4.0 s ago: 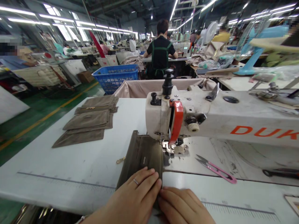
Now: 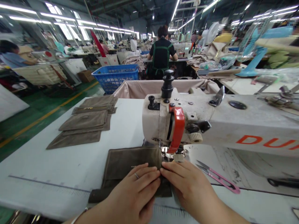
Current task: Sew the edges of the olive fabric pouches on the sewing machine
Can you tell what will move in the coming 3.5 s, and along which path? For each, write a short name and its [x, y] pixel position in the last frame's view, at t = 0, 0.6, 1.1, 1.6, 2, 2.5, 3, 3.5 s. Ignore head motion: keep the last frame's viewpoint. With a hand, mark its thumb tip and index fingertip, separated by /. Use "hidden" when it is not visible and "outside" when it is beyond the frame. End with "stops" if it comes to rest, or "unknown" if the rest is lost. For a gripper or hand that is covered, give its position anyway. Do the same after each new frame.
olive fabric zip pouch: [132, 172] [134, 152] [136, 144] [135, 144] [133, 144] [134, 138] [133, 138] [131, 140]
left hand: [151, 194]/[165, 182] [154, 170]/[163, 161] [153, 164]/[160, 160] [154, 163]/[159, 163] [155, 161]/[159, 163] [155, 151]/[159, 153] stops
right hand: [173, 176]/[160, 173] [172, 170]/[161, 161] [174, 158]/[175, 164] [170, 165]/[169, 167] [168, 166]/[161, 165] [171, 159]/[161, 154] [171, 160]/[161, 153] [165, 159]/[163, 159]

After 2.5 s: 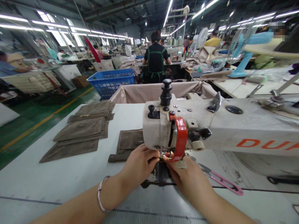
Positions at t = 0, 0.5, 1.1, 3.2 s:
olive fabric zip pouch: [135, 146] [134, 145] [130, 147] [95, 111]
olive fabric zip pouch: [81, 129] [81, 129] [81, 129] [33, 139]
left hand: [156, 157]/[160, 159] [155, 157]/[160, 158] [156, 159]/[158, 158] [98, 128]/[95, 125]
right hand: [172, 165]/[163, 160] [173, 166]/[162, 159] [167, 165]/[164, 164] [171, 174]/[165, 170]

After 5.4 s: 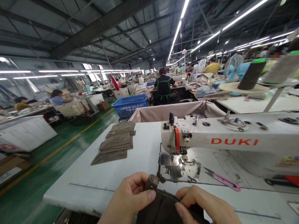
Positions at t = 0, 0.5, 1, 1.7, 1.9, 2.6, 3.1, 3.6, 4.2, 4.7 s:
olive fabric zip pouch: [166, 208] [147, 207] [150, 163] [153, 165] [153, 165] [154, 164] [155, 165] [153, 161] [154, 159] [155, 158]

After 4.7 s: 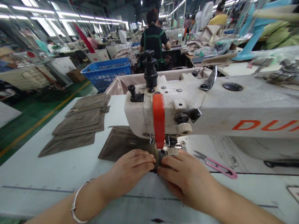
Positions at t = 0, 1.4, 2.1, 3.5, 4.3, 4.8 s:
olive fabric zip pouch: [127, 146] [127, 129] [129, 185] [134, 184] [134, 184] [133, 173]
left hand: [149, 169]/[156, 168] [150, 144]/[155, 143] [151, 159]/[158, 156] outside outside [148, 223]/[152, 221]
right hand: [165, 177]/[157, 174] [166, 164]/[157, 156] [167, 167]/[155, 156] outside outside unknown

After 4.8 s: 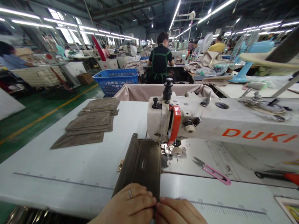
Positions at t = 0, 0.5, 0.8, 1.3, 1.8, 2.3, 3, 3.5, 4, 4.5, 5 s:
olive fabric zip pouch: [140, 169] [143, 154] [144, 145] [144, 134] [142, 128] [140, 127] [137, 166] [136, 167] [135, 159] [136, 144] [136, 141]
left hand: [153, 212]/[155, 213] [153, 184]/[163, 187] [154, 173]/[161, 174] [155, 155]/[161, 155] [155, 146]/[160, 148] [154, 146]/[159, 146] [155, 164]/[164, 163] [162, 180]/[165, 168] [160, 179]/[164, 171] [157, 161]/[161, 156] [157, 157]/[159, 156]

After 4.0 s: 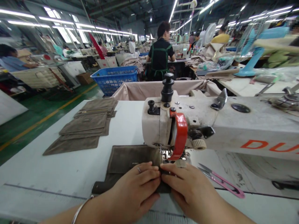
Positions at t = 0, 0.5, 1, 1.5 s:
olive fabric zip pouch: [133, 169] [134, 150] [134, 148] [133, 144]
left hand: [161, 194]/[166, 183] [157, 170]/[162, 164] [157, 166]/[160, 164] [158, 159]/[161, 160]
right hand: [174, 183]/[160, 180] [174, 175]/[162, 165] [174, 165]/[176, 171] [170, 165]/[163, 164]

